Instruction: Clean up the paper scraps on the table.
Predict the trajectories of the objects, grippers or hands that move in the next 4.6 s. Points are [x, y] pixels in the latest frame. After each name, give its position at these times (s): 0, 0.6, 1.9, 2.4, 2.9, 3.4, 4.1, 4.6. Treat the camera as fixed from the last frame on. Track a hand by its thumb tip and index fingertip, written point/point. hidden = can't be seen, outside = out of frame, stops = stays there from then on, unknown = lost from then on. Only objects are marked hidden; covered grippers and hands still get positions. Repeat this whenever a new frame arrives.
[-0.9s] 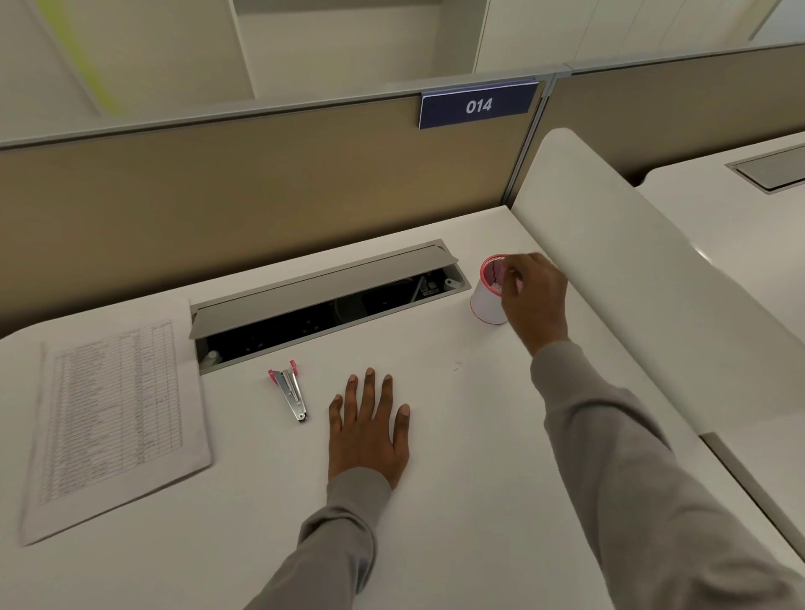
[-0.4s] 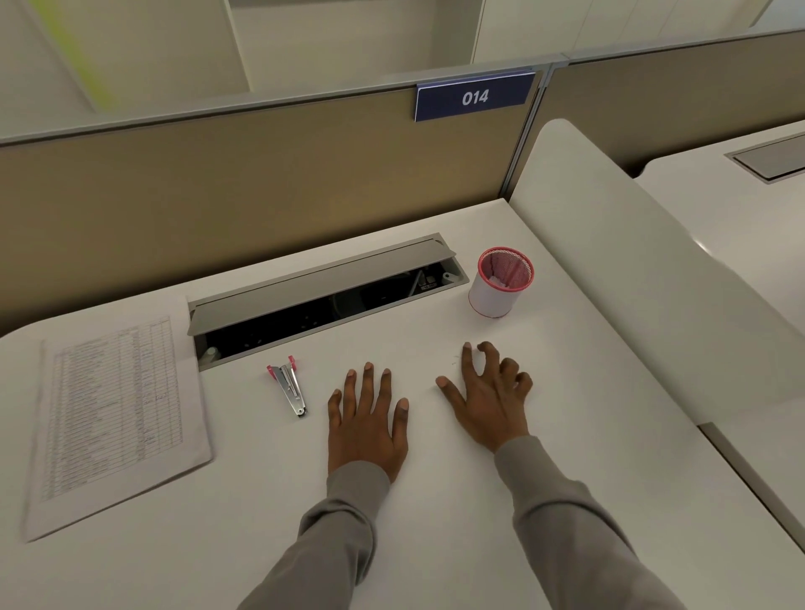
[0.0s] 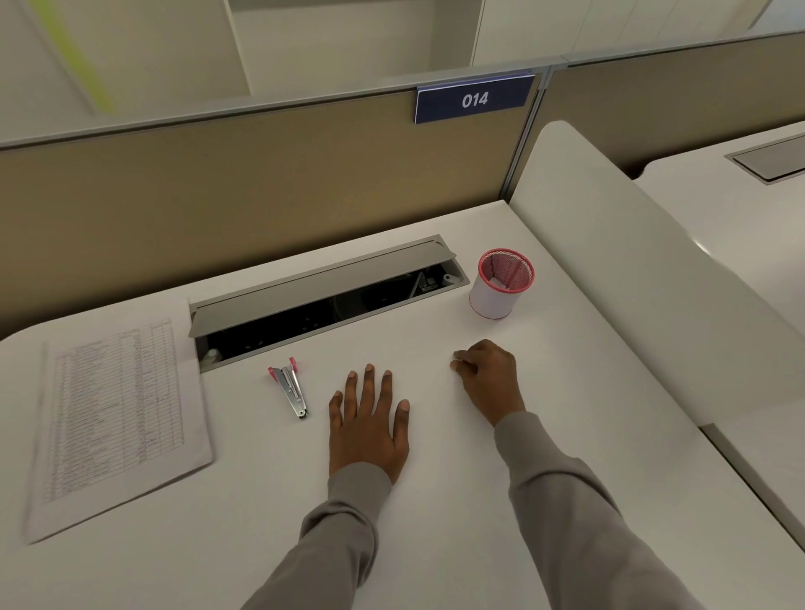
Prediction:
right hand: [457, 365]/[457, 358] [470, 360]/[465, 363] [516, 264]/[512, 264] [451, 365]/[499, 347] [400, 378]/[417, 340] [430, 350]/[461, 319] [427, 312]/[457, 293] [432, 382]/[454, 351]

